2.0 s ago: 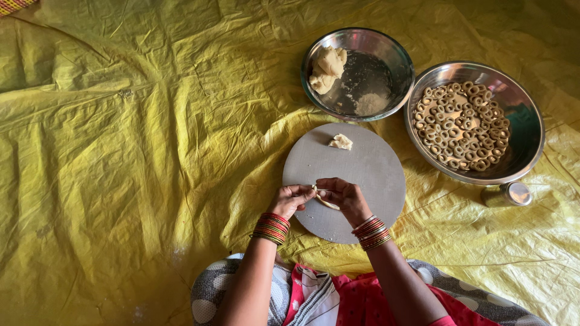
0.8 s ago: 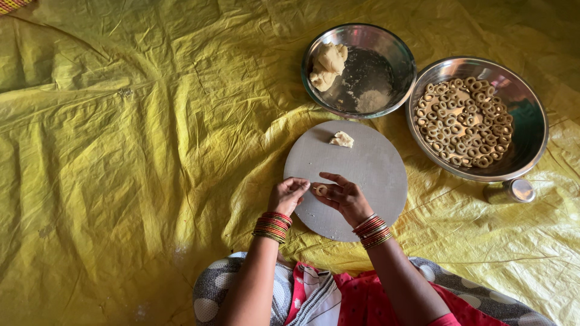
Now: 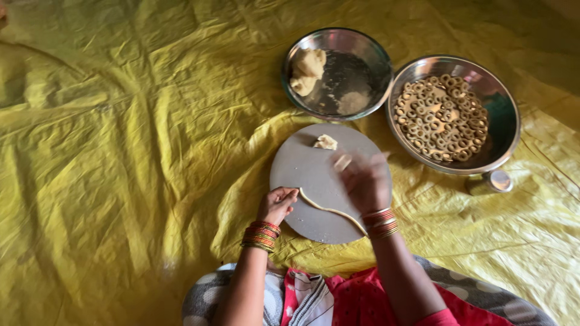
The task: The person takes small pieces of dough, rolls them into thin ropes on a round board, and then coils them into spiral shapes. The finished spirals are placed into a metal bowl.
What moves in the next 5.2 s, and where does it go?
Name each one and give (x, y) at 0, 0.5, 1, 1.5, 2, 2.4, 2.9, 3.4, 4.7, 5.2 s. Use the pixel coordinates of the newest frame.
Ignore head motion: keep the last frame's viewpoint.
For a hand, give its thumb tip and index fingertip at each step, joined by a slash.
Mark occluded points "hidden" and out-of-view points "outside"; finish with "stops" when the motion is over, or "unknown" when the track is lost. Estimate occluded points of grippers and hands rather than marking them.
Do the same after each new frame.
thin dough rope: (332, 210) (331, 213) (345, 218) (298, 204) (318, 203) (325, 208) (317, 209) (321, 211) (319, 211) (317, 206)
left hand: (295, 192)/(297, 194) (289, 192)/(287, 193) (289, 190)/(286, 194) (293, 199)/(296, 197) (298, 198)/(300, 194) (296, 193)/(299, 187) (298, 189)/(297, 177) (299, 192)/(298, 171) (291, 196)/(297, 179) (299, 196)/(295, 181)
right hand: (383, 153)/(346, 153) (339, 173)/(338, 164) (298, 197)/(299, 191) (299, 203)/(298, 184) (320, 215)/(320, 205) (314, 195)/(312, 188) (307, 199)/(303, 190) (307, 197)/(305, 187) (307, 200)/(306, 185) (316, 191)/(310, 181)

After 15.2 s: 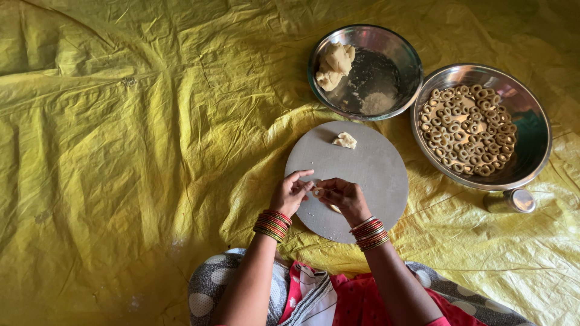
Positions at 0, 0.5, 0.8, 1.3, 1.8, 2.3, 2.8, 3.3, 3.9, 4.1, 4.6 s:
thin dough rope: (334, 208) (334, 208) (334, 208) (334, 208) (334, 208) (334, 208) (329, 192) (325, 194) stops
left hand: (314, 185)/(312, 172) (319, 194)/(314, 174) (316, 190)/(315, 174) (315, 189)/(313, 174) (308, 181)/(308, 174) (310, 189)/(307, 182) (304, 182)/(305, 182) (305, 184)/(313, 186) (310, 192)/(310, 194) (306, 195)/(308, 193) (304, 199)/(303, 198)
right hand: (322, 193)/(319, 185) (323, 192)/(320, 184) (323, 193)/(319, 184) (324, 191)/(320, 182) (325, 189)/(322, 179) (398, 167)/(409, 152) (322, 187)/(326, 178) (317, 197)/(315, 188) (324, 199)/(324, 186) (322, 201)/(322, 188) (322, 202)/(320, 190)

